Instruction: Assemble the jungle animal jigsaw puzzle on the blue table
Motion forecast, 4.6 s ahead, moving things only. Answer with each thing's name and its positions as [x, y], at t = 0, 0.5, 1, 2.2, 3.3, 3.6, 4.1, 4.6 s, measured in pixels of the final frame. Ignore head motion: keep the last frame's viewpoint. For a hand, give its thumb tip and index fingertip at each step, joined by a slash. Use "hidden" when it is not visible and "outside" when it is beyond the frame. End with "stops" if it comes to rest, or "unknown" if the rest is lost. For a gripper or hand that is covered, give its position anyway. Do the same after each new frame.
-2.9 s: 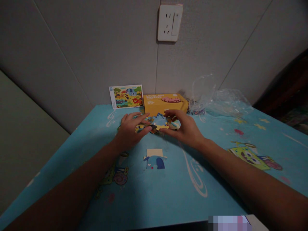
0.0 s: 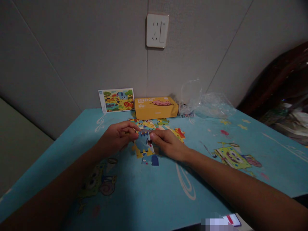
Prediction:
blue and yellow elephant body puzzle piece: [143, 144] hidden hidden hidden [180, 125] stops
cream and red puzzle piece: hidden [163, 130] [163, 130] [162, 132] [135, 152] [136, 152] [135, 158] [135, 159]
left hand: [140, 135]/[139, 132] [147, 161]/[149, 147] [148, 160]/[150, 149] [150, 173]/[150, 151] [135, 142]/[133, 142] [135, 163]/[139, 146] [135, 173]/[138, 152] [135, 178]/[136, 153]
right hand: [149, 135]/[153, 146] [182, 118]/[181, 121] [183, 122]/[188, 122] [163, 124]/[167, 128] [155, 167]/[153, 150] [153, 171]/[154, 150] stops

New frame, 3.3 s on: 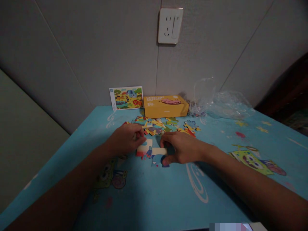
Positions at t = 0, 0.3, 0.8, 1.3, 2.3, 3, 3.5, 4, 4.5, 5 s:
cream and red puzzle piece: [144, 149] [145, 150] [144, 155] [143, 157] [142, 160] stops
left hand: [144, 139]/[142, 139] [145, 161]/[148, 143] [145, 170]/[147, 149] [144, 175]/[145, 150] [148, 160]/[148, 156] [148, 134]/[149, 126] [143, 127]/[144, 121] [142, 128]/[142, 119] [149, 127]/[151, 128] [148, 138]/[145, 127]
right hand: [164, 165]/[162, 148] [162, 169]/[163, 149] [162, 170]/[162, 149] [163, 171]/[161, 149] [167, 163]/[149, 163] [158, 135]/[156, 128] [169, 128]/[170, 122] [169, 126]/[170, 125] [160, 125]/[156, 120] [175, 123]/[173, 123]

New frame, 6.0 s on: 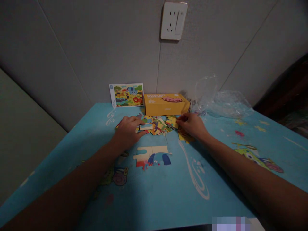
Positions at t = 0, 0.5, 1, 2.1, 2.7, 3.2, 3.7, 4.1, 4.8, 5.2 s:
green and cream puzzle piece: [146, 127] [150, 125] [172, 118] hidden hidden hidden hidden hidden hidden hidden
left hand: [145, 131]/[144, 125] [145, 127]/[144, 127] [146, 127]/[149, 123] [148, 133]/[147, 127] [147, 133]/[149, 127] [149, 130]/[154, 126] [146, 124]/[148, 119] [145, 124]/[148, 120] [147, 125]/[147, 123] [148, 126]/[149, 124]
right hand: [179, 121]/[179, 120] [161, 127]/[158, 123] [177, 117]/[175, 118] [164, 125]/[167, 120] [170, 122]/[173, 120] [160, 132]/[155, 122] [158, 131]/[160, 138] [157, 133]/[159, 141] stops

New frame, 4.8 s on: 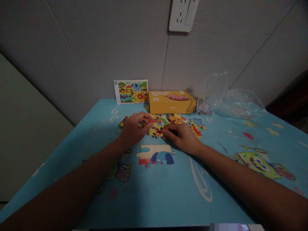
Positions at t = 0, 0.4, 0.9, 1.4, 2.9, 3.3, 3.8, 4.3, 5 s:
yellow animal-patterned puzzle piece: [156, 131] [156, 131] [172, 115] [176, 118] hidden hidden hidden hidden hidden
blue elephant ear puzzle piece: hidden hidden hidden hidden hidden hidden [139, 122] [139, 123] [160, 129]
left hand: [151, 123]/[151, 121] [152, 124]/[153, 123] [146, 120]/[148, 117] [148, 126]/[147, 117] [151, 129]/[149, 114] [151, 126]/[149, 113] [127, 111]/[128, 107] [143, 126]/[137, 119] [154, 127]/[159, 122]
right hand: [162, 132]/[164, 140] [162, 133]/[163, 139] [178, 117]/[177, 121] [182, 116]/[183, 118] [168, 120]/[165, 120] [168, 121]/[167, 118] [174, 117]/[172, 114] [175, 115]/[175, 115] [163, 124]/[164, 126]

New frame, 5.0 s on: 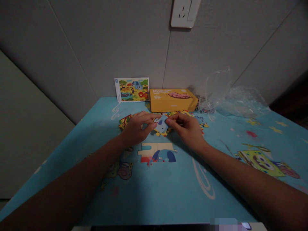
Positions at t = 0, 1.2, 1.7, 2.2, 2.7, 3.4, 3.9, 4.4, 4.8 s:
cream puzzle piece with blue elephant head: [166, 152] [166, 152] [166, 152] [166, 152] [166, 152] [166, 152] [166, 152] [162, 147] [166, 161]
cream and red puzzle piece: [148, 153] [148, 153] [148, 153] [148, 153] [147, 155] [146, 157] [151, 150] [150, 146] [153, 155]
blue elephant ear puzzle piece: [162, 126] [164, 128] [164, 128] [176, 170] [156, 177] [151, 175] [171, 189] [185, 169] [180, 135]
left hand: [156, 125]/[160, 120] [155, 128]/[157, 125] [156, 127]/[156, 126] [158, 168]/[169, 150] [154, 150]/[153, 151] [155, 151]/[164, 145] [161, 164]/[167, 147] [157, 154]/[159, 142] [159, 172]/[162, 152]
right hand: [165, 122]/[166, 124] [167, 121]/[165, 126] [169, 124]/[165, 122] [177, 163]/[180, 162] [154, 166]/[159, 166] [157, 197]/[152, 162] [181, 208]/[170, 174] [195, 186]/[185, 161] [187, 141]/[181, 133]

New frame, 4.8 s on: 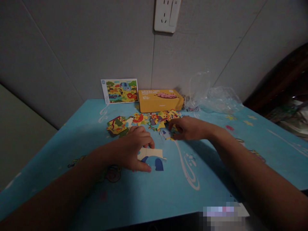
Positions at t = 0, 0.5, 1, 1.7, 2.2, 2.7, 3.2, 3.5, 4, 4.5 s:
cream puzzle piece with blue elephant head: [154, 159] [154, 156] [154, 154] [154, 146] [154, 146] [153, 147] [152, 143] stops
blue and yellow elephant body puzzle piece: [185, 117] [185, 115] [186, 116] [171, 117] [154, 146] [154, 169] [153, 167] [154, 163] stops
cream and red puzzle piece: [142, 155] [142, 154] [142, 152] [142, 145] [137, 151] [140, 147] stops
left hand: [148, 171]/[151, 151] [153, 172]/[155, 149] [151, 169]/[154, 148] [153, 151]/[153, 138] [146, 134]/[149, 134] [145, 156]/[152, 148] [143, 151]/[149, 149] [143, 152]/[149, 148] [143, 151]/[150, 146] [144, 152]/[151, 146]
right hand: [174, 139]/[169, 131] [180, 119]/[187, 117] [180, 120]/[188, 116] [173, 109]/[177, 117] [158, 139]/[164, 144] [160, 158]/[164, 154] [161, 184]/[150, 152] [161, 178]/[150, 151] [163, 180]/[152, 156] [162, 179]/[154, 159]

